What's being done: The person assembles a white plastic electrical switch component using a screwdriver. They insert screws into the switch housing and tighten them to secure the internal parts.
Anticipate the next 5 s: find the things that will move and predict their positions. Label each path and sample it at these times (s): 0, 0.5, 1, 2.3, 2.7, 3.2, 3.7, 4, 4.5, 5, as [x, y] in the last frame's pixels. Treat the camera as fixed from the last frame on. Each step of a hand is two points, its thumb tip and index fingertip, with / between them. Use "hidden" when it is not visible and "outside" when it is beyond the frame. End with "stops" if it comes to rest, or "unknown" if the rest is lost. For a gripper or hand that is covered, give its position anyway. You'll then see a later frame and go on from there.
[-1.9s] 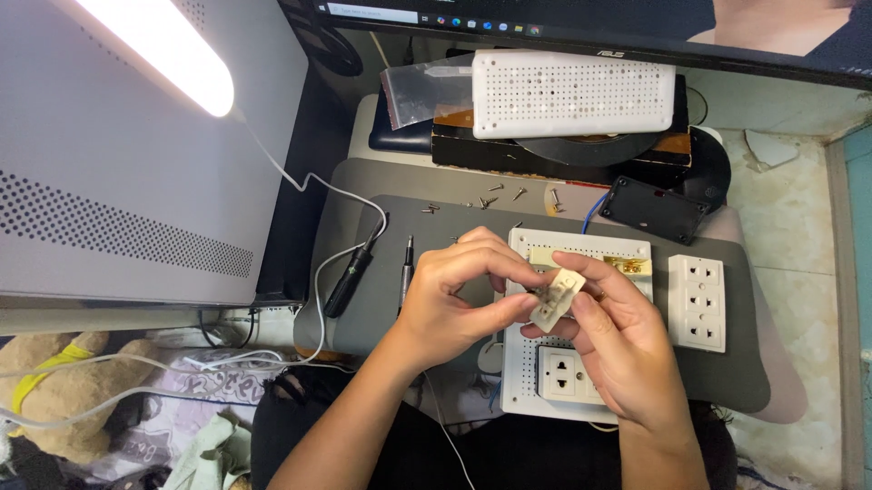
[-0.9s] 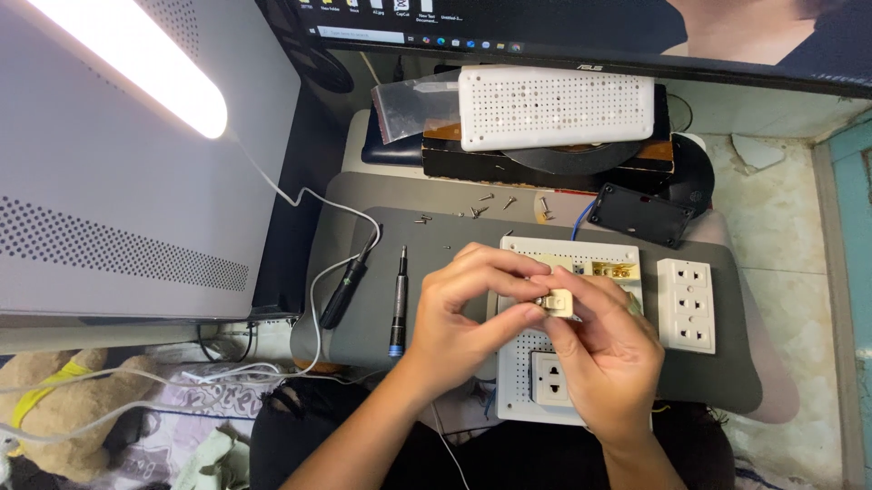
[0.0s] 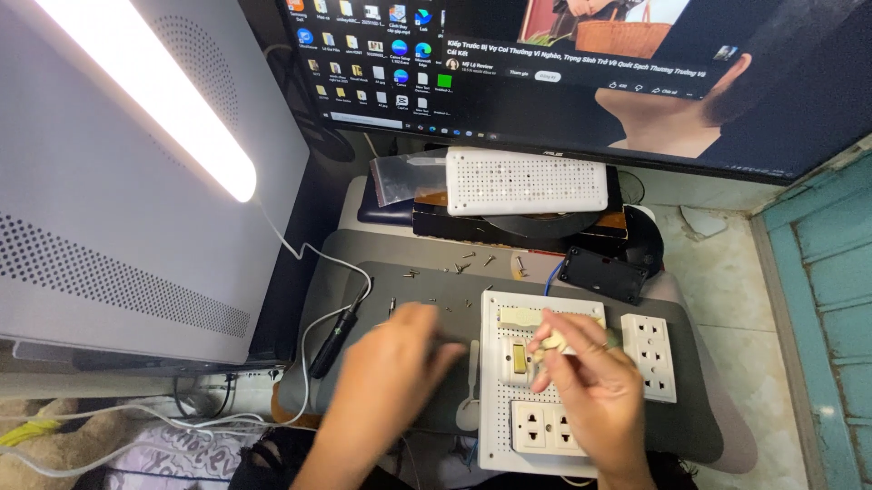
cream plastic switch housing with metal contacts: [555, 343] [572, 336] [580, 334] [565, 336] [554, 339] [550, 340] [550, 341] [548, 339] [546, 341] [537, 341]
black precision screwdriver with blue band: [391, 313] [392, 339] [393, 307] [493, 351] [493, 354] [492, 354] [479, 359] [486, 357] [477, 355] [472, 352]
left hand: [459, 352]/[431, 341] [397, 346]/[376, 342] [390, 328]/[383, 326] [500, 358]/[500, 351] [487, 364]/[505, 343] [493, 358]/[498, 351] [497, 366]/[494, 355] [495, 364]/[497, 351] [490, 357]/[498, 354] [493, 360]/[494, 358]
right hand: [550, 358]/[545, 319] [569, 345]/[562, 304] [579, 343]/[572, 302] [568, 344]/[556, 306] [558, 344]/[545, 310] [555, 344]/[541, 312] [554, 344]/[538, 311] [553, 344]/[535, 311] [552, 345]/[535, 314] [542, 346]/[526, 313]

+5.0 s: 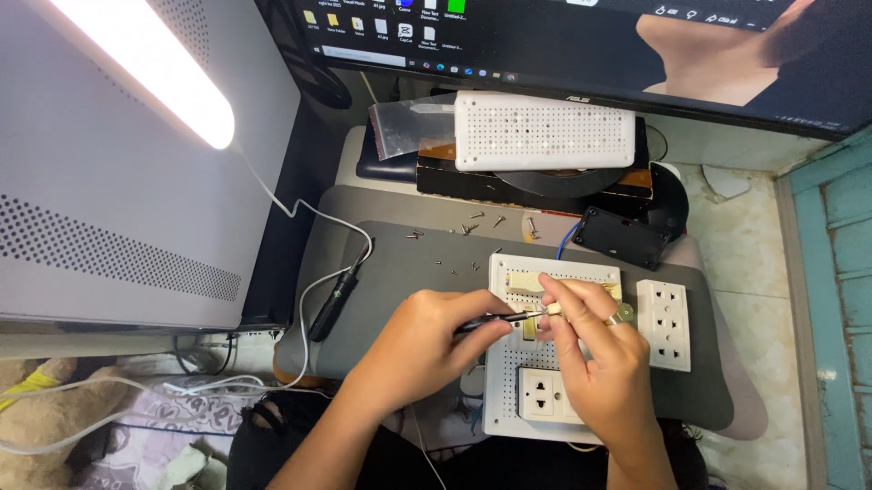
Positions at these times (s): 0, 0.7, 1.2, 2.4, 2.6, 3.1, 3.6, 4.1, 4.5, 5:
cream plastic switch housing with metal contacts: [553, 309] [562, 310] [557, 314] [601, 285] [602, 287] [566, 307] [566, 307] [571, 319] [576, 323] [582, 333]
black precision screwdriver with blue band: [484, 320] [508, 321] [513, 321] [495, 230] [495, 247] [516, 324] [514, 323] [497, 324] [492, 325] [490, 329]
left hand: [505, 328]/[505, 326] [509, 330]/[508, 315] [507, 329]/[503, 320] [499, 238]/[508, 223] [494, 259]/[502, 250] [521, 323]/[536, 314] [534, 329]/[530, 316] [542, 329]/[527, 313] [548, 329]/[525, 317] [554, 339]/[529, 327]
right hand: [559, 314]/[543, 279] [564, 318]/[545, 281] [559, 321]/[539, 283] [601, 295]/[605, 242] [593, 298]/[592, 268] [546, 326]/[551, 292] [545, 329]/[548, 290] [551, 334]/[554, 302] [551, 340]/[564, 305] [549, 351]/[570, 314]

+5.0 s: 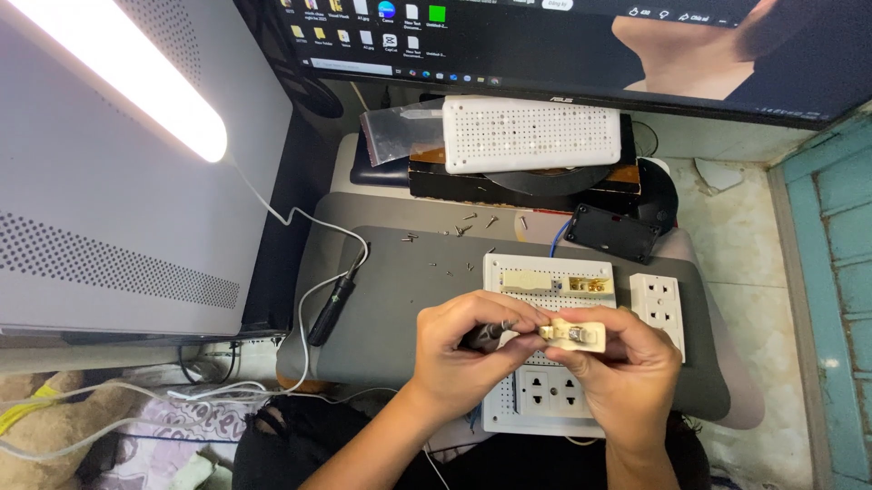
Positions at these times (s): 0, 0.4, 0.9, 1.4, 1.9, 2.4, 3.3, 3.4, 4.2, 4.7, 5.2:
cream plastic switch housing with metal contacts: [575, 335] [570, 350] [574, 345] [580, 331] [599, 304] [583, 310] [594, 299] [593, 297] [550, 315] stops
black precision screwdriver with blue band: [484, 333] [479, 358] [486, 345] [497, 358] [432, 247] [436, 241] [416, 253] [418, 255] [478, 328] stops
left hand: [547, 342]/[521, 331] [535, 350]/[515, 333] [546, 349]/[525, 338] [545, 350]/[525, 324] [439, 250]/[437, 248] [442, 245]/[427, 250] [416, 257]/[414, 256] [421, 259]/[419, 258] [496, 330]/[507, 320] [494, 327]/[505, 326] [492, 325]/[500, 320]
right hand: [545, 353]/[564, 316] [540, 371]/[563, 333] [545, 362]/[568, 324] [563, 351]/[570, 316] [599, 314]/[582, 287] [581, 321]/[568, 293] [594, 307]/[575, 287] [597, 304]/[577, 282] [564, 313]/[528, 290] stops

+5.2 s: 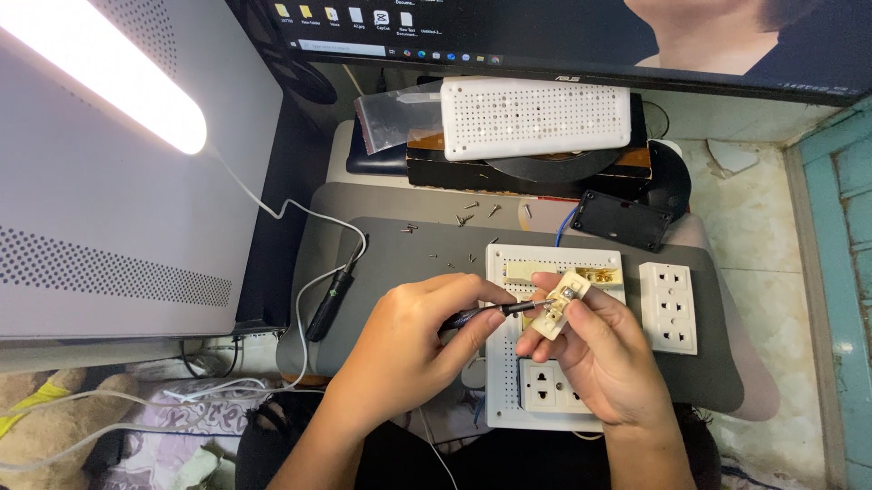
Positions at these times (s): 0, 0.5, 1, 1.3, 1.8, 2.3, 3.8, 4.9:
cream plastic switch housing with metal contacts: [560, 304] [577, 321] [554, 300] [566, 294] [569, 289] [570, 296] [586, 312] [574, 316]
black precision screwdriver with blue band: [484, 313] [483, 308] [542, 345] [527, 332] [503, 305] [523, 318] [494, 295] [493, 320]
left hand: [499, 314]/[507, 308] [497, 307]/[504, 302] [545, 342]/[548, 329] [529, 343]/[534, 329] [528, 316]/[522, 312] [537, 316]/[548, 308] [521, 304]/[524, 305] [537, 322]/[530, 316]
right hand: [570, 303]/[533, 278] [571, 294]/[540, 280] [577, 287]/[552, 291] [563, 304]/[564, 289] [572, 291]/[566, 290] [563, 295]/[555, 295] [564, 316]/[548, 310] [550, 322]/[528, 310]

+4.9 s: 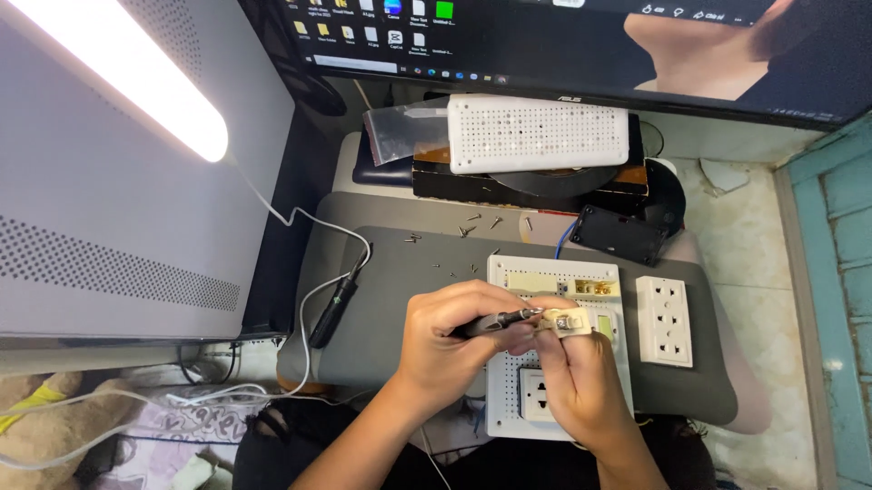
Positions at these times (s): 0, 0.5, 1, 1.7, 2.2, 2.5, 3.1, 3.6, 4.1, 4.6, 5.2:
cream plastic switch housing with metal contacts: [565, 321] [568, 318] [570, 315] [568, 311] [592, 301] [587, 302] [572, 309] [568, 309] [570, 309] [569, 306] [578, 301]
black precision screwdriver with blue band: [488, 324] [498, 330] [502, 327] [499, 318] [497, 311] [499, 314] [506, 316] [504, 317] [500, 320] [507, 313] [455, 280]
left hand: [529, 326]/[523, 320] [531, 327]/[529, 320] [540, 329]/[535, 320] [524, 317]/[522, 312] [502, 315]/[508, 303] [503, 315]/[506, 307] [503, 335]/[503, 312] [500, 325]/[493, 312] [496, 329]/[493, 315] [499, 319]/[501, 317] [475, 297]/[479, 280]
right hand: [543, 328]/[521, 316] [544, 330]/[528, 306] [547, 328]/[522, 312] [549, 317]/[519, 304] [579, 307]/[551, 304] [574, 309]/[544, 307] [555, 318]/[540, 307] [557, 315]/[550, 294] [557, 315]/[548, 294] [556, 315]/[548, 288] [560, 311]/[556, 291]

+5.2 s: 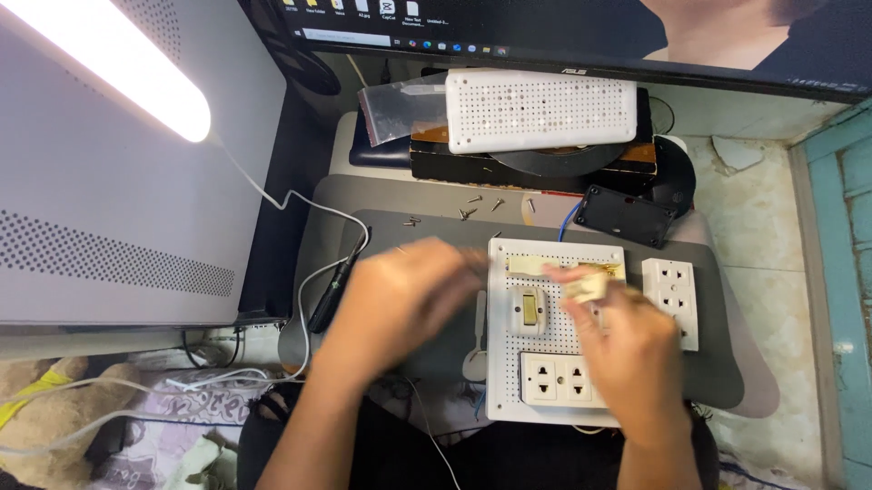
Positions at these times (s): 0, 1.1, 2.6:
cream plastic switch housing with metal contacts: [586, 287] [593, 267] [564, 282]
black precision screwdriver with blue band: [456, 265] [394, 236] [394, 236]
left hand: [479, 283]/[482, 265] [456, 241]/[473, 235] [551, 293]/[553, 271]
right hand: [567, 298]/[563, 277] [600, 282]/[595, 254] [580, 273]/[577, 273]

